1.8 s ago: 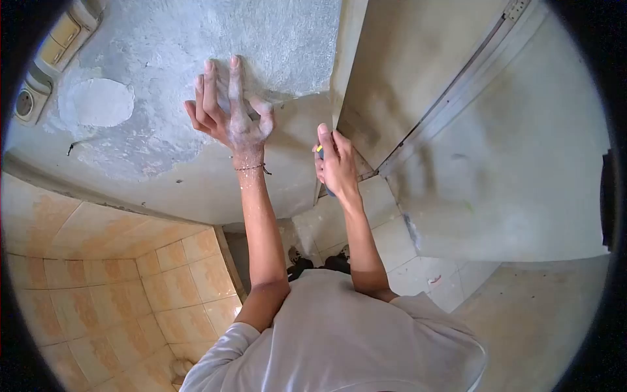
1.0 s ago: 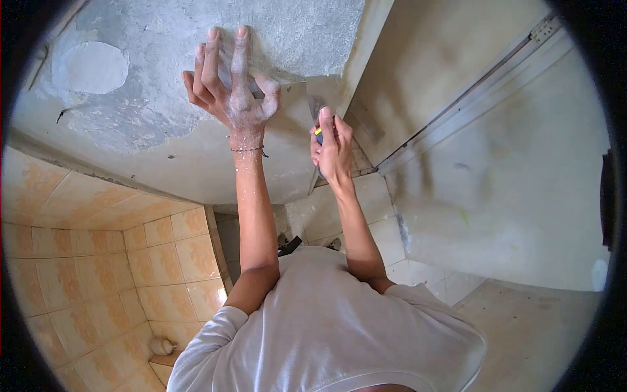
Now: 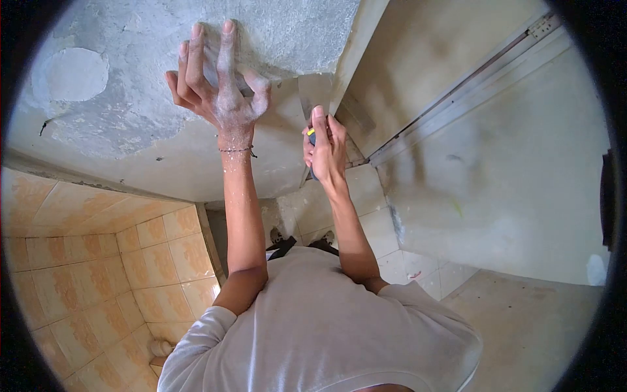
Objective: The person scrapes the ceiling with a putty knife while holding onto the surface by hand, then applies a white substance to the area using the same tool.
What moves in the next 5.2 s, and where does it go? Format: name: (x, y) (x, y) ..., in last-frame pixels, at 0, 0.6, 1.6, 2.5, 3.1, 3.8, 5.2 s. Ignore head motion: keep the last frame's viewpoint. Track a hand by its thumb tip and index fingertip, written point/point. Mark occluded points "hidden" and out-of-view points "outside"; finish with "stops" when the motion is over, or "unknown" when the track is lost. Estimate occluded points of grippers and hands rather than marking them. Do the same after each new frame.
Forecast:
putty knife with gray and yellow handle: (312, 135) (313, 140) (312, 139) (316, 137) (345, 147) (449, 120) (442, 90)
right hand: (319, 107)/(311, 133) (320, 110)/(312, 137) (318, 113)/(310, 139) (322, 113)/(315, 138) (348, 145)/(347, 120) (455, 103)/(451, 83) (403, 37)/(412, 61)

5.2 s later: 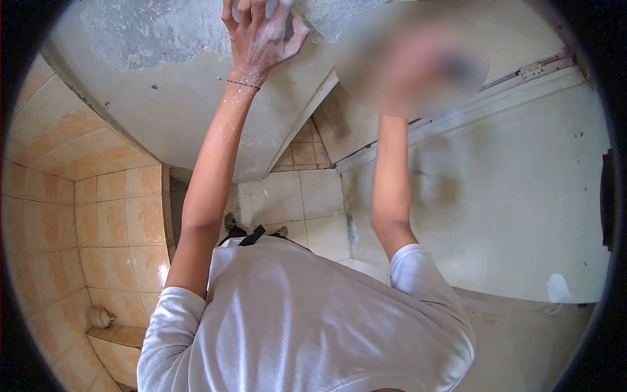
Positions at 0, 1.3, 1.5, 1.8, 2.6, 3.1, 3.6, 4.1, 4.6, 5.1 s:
putty knife with gray and yellow handle: (446, 65) (446, 97) (432, 85) (439, 95) (450, 81) (440, 69) (430, 56) (426, 59) (423, 67) (431, 82)
right hand: (428, 23)/(428, 42) (437, 54)/(429, 65) (424, 48)/(421, 63) (421, 56)/(427, 61) (426, 32)/(428, 48) (425, 31)/(428, 48) (413, 20)/(419, 38) (405, 25)/(413, 38) (404, 29)/(413, 45) (396, 41)/(412, 55)

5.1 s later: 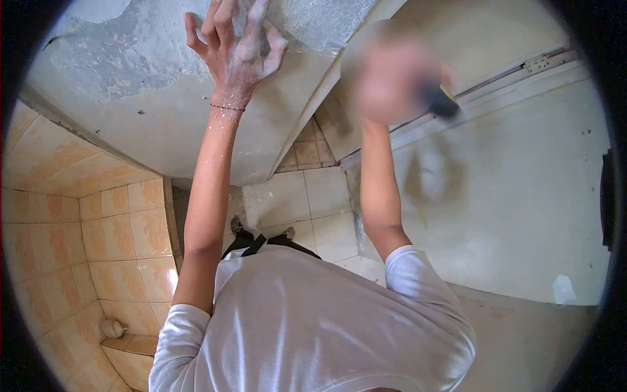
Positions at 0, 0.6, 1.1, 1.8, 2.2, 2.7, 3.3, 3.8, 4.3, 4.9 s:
putty knife with gray and yellow handle: (431, 96) (423, 65) (437, 92) (434, 81) (439, 91) (438, 106) (453, 101) (440, 93) (412, 71) (442, 107)
right hand: (389, 48)/(409, 64) (398, 24)/(408, 44) (417, 42)/(424, 63) (408, 37)/(420, 55) (426, 50)/(425, 69) (413, 56)/(421, 72) (409, 28)/(417, 47) (420, 52)/(419, 69) (391, 38)/(390, 61) (415, 46)/(417, 63)

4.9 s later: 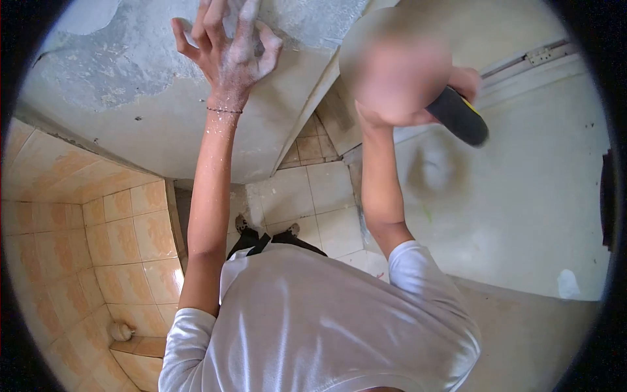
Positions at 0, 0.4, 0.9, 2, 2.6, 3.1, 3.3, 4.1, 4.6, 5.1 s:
putty knife with gray and yellow handle: (446, 106) (395, 67) (402, 85) (402, 104) (407, 85) (450, 110) (429, 78) (409, 78) (405, 89) (440, 104)
right hand: (416, 43)/(419, 60) (367, 33)/(373, 51) (385, 38)/(395, 55) (367, 51)/(385, 66) (390, 46)/(403, 63) (423, 50)/(426, 67) (407, 30)/(406, 45) (401, 47)/(403, 64) (397, 46)/(397, 62) (420, 49)/(419, 65)

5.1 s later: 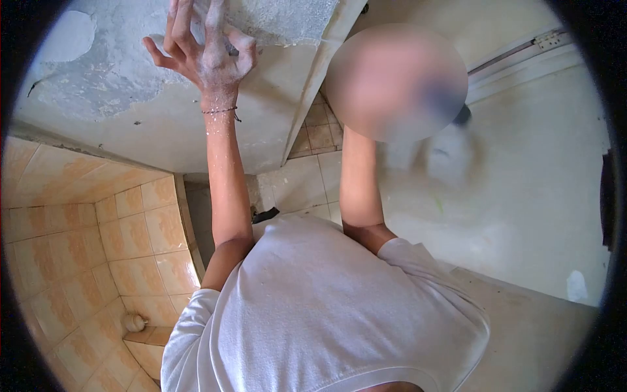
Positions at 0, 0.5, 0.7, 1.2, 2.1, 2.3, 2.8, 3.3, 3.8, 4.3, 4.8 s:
putty knife with gray and yellow handle: (437, 100) (420, 56) (409, 60) (405, 101) (390, 73) (407, 104) (428, 108) (404, 77) (392, 76) (430, 98) (447, 106)
right hand: (409, 37)/(411, 56) (406, 18)/(413, 41) (399, 26)/(405, 47) (368, 38)/(377, 58) (368, 30)/(361, 60) (381, 48)/(374, 74) (394, 41)/(396, 61) (371, 31)/(381, 46) (377, 36)/(389, 51) (392, 26)/(400, 49) (401, 33)/(415, 49)

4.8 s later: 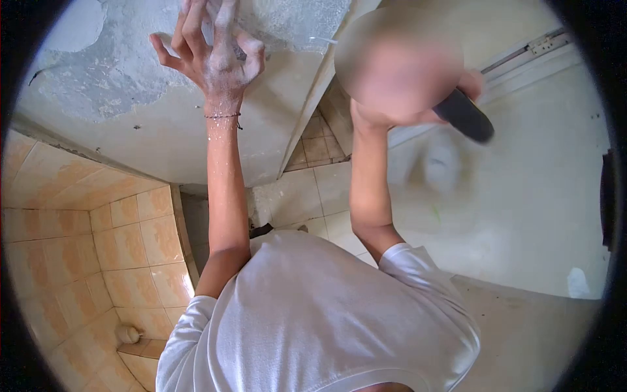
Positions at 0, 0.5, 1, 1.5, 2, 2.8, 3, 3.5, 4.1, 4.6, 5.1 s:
putty knife with gray and yellow handle: (453, 107) (423, 96) (425, 73) (422, 82) (434, 103) (454, 123) (450, 102) (415, 79) (441, 115) (424, 89) (411, 57)
left hand: (271, 31)/outside (270, 29)/outside (274, 32)/outside (281, 44)/outside (267, 33)/outside (271, 30)/outside (273, 31)/outside stops
right hand: (410, 38)/(421, 54) (402, 41)/(408, 64) (411, 34)/(414, 57) (412, 45)/(416, 63) (421, 53)/(421, 72) (428, 63)/(432, 79) (424, 53)/(430, 69) (396, 41)/(399, 61) (414, 55)/(411, 75) (405, 42)/(408, 63) (381, 20)/(390, 35)

